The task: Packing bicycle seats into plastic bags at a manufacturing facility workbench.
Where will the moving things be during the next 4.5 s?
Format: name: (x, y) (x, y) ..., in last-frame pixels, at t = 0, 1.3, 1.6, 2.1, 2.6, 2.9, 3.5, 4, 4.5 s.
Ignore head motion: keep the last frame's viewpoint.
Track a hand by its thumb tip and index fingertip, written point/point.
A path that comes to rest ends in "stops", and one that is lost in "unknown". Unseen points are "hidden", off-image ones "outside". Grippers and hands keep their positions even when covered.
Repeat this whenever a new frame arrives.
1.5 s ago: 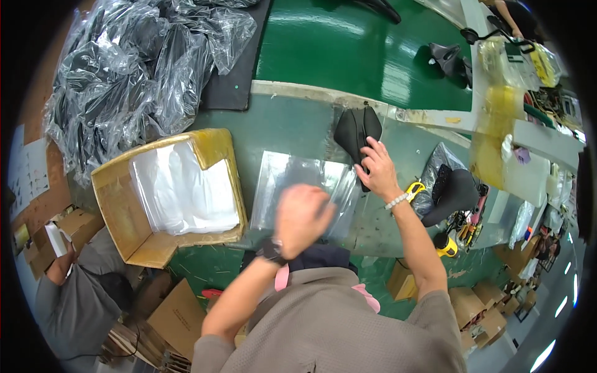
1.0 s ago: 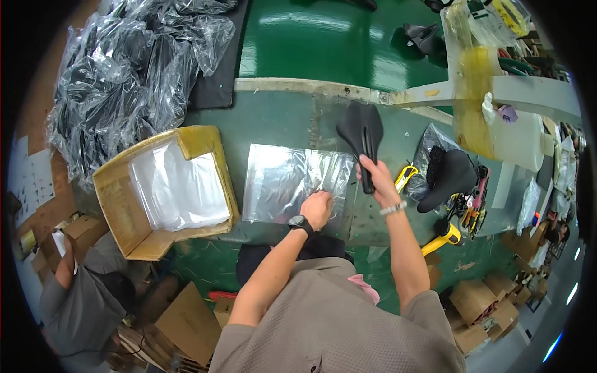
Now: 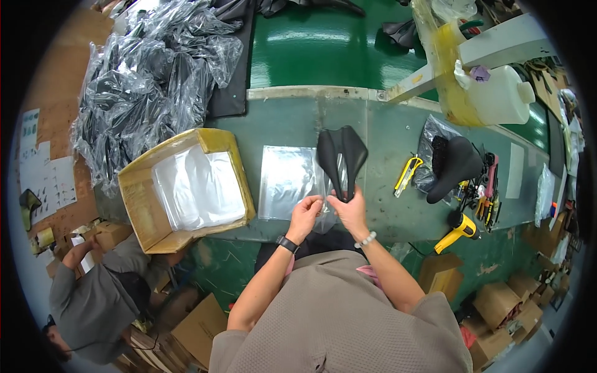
black bicycle saddle: (341, 159) (350, 140) (275, 142) (186, 87) hidden hidden hidden hidden hidden
black bicycle saddle: (401, 35) (401, 35) (401, 35) (401, 35) (340, 42) (353, 134) (379, 167) (379, 169) (366, 163)
clear plastic bag: (312, 185) (343, 161) (279, 152) (186, 92) hidden hidden hidden hidden hidden
clear plastic bag: hidden (312, 166) (312, 166) (312, 166) (312, 166) (312, 166) (309, 184) stops
left hand: (319, 201)/(322, 199) (333, 235)/(334, 232) (276, 163)/(281, 163) (185, 126)/(188, 124) (186, 124)/(189, 122) (290, 164)/(284, 158) (340, 198)/(338, 200) (334, 196)/(332, 199) (316, 181)/(316, 186)
right hand: (330, 197)/(340, 189) (360, 176)/(355, 180) (295, 191)/(290, 188) (363, 57)/(356, 63) (370, 62)/(371, 62) (375, 122)/(371, 117) (378, 182)/(396, 180) (368, 182)/(362, 186) (350, 192)/(358, 194)

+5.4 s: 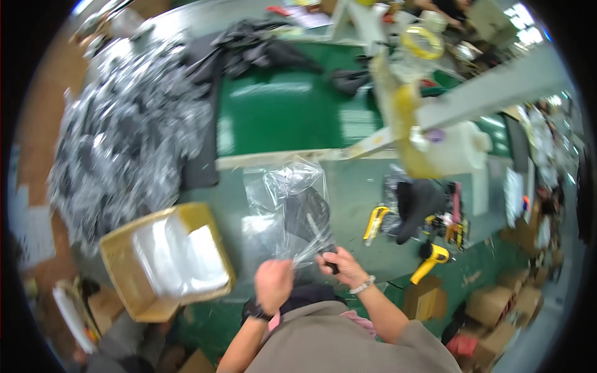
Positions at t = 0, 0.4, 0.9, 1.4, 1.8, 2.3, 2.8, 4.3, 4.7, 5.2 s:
black bicycle saddle: (309, 219) (265, 203) (161, 158) hidden hidden hidden hidden hidden hidden hidden
black bicycle saddle: (350, 81) (350, 81) (350, 81) (321, 93) (307, 212) (338, 228) (326, 223) (102, 296) (98, 302) hidden
clear plastic bag: (297, 210) (267, 212) (161, 162) hidden hidden hidden hidden hidden hidden hidden
clear plastic bag: (261, 233) (261, 233) (261, 233) (261, 233) (261, 233) (276, 247) (275, 249) (147, 277) (102, 303) hidden
left hand: (296, 272)/(296, 271) (263, 237)/(267, 236) (160, 193)/(155, 185) (184, 199)/(181, 195) (304, 260)/(298, 256) (327, 257)/(318, 252) (307, 257)/(309, 255) (163, 282)/(165, 272) (101, 300)/(106, 294) (105, 270)/(116, 269)
right hand: (324, 253)/(321, 251) (275, 244)/(269, 247) (324, 108)/(316, 114) (336, 106)/(333, 106) (328, 195)/(321, 185) (369, 228)/(364, 209) (343, 254)/(350, 245) (265, 287)/(257, 267) (274, 273)/(274, 262) (260, 141)/(265, 130)

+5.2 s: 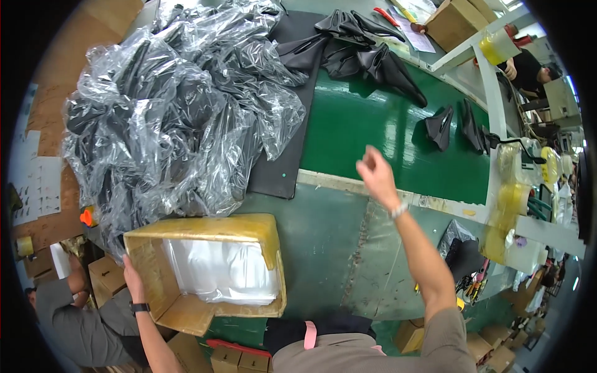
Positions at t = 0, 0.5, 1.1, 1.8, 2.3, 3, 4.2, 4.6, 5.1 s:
black bicycle saddle: (340, 61) (333, 61) (367, 225) (369, 269) (375, 267) (394, 269) (405, 291) (386, 275) (401, 293)
stack of clear plastic bags: (222, 270) (222, 270) (222, 270) (219, 267) (170, 304) outside (331, 275) stops
left hand: (125, 253)/(137, 250) (124, 266)/(127, 264) (224, 259)/(209, 253) (223, 265)/(225, 265) (175, 312)/(179, 311) outside (355, 279)/(354, 281) (358, 283)/(357, 285) (337, 267)/(338, 270)
right hand: (360, 166)/(367, 154) (349, 80)/(348, 72) (395, 208)/(398, 191) (369, 264)/(384, 256) (371, 262)/(370, 258) (386, 269)/(386, 265) (385, 301)/(390, 293) (362, 288)/(373, 272) (377, 299)/(394, 283)

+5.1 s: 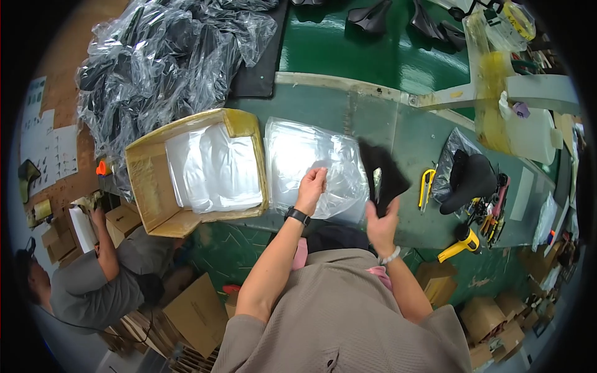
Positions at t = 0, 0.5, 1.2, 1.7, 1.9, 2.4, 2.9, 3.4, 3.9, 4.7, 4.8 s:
black bicycle saddle: (382, 175) (339, 170) (167, 138) hidden hidden hidden hidden hidden hidden hidden hidden
black bicycle saddle: (370, 18) (370, 18) (370, 18) (370, 18) (370, 18) (305, 23) (391, 146) (398, 146) (398, 140) (371, 175) (348, 195)
clear plastic bag: (322, 173) (330, 163) (183, 149) hidden hidden hidden hidden hidden hidden hidden hidden
left hand: (323, 168)/(326, 173) (369, 216)/(367, 212) (181, 158)/(197, 149) (185, 121)/(180, 121) (194, 114)/(185, 113) (191, 112)/(183, 111) (357, 197)/(356, 179) (358, 201)/(349, 190) (346, 197)/(346, 197) (325, 177)/(330, 181) (327, 173)/(332, 180)
right hand: (367, 203)/(387, 186) (362, 210)/(361, 204) (304, 206)/(300, 185) (350, 94)/(352, 91) (370, 47)/(367, 30) (354, 40)/(350, 20) (397, 137)/(416, 128) (399, 171)/(413, 168) (372, 176)/(373, 182) (361, 199)/(368, 198) (358, 210)/(367, 202)

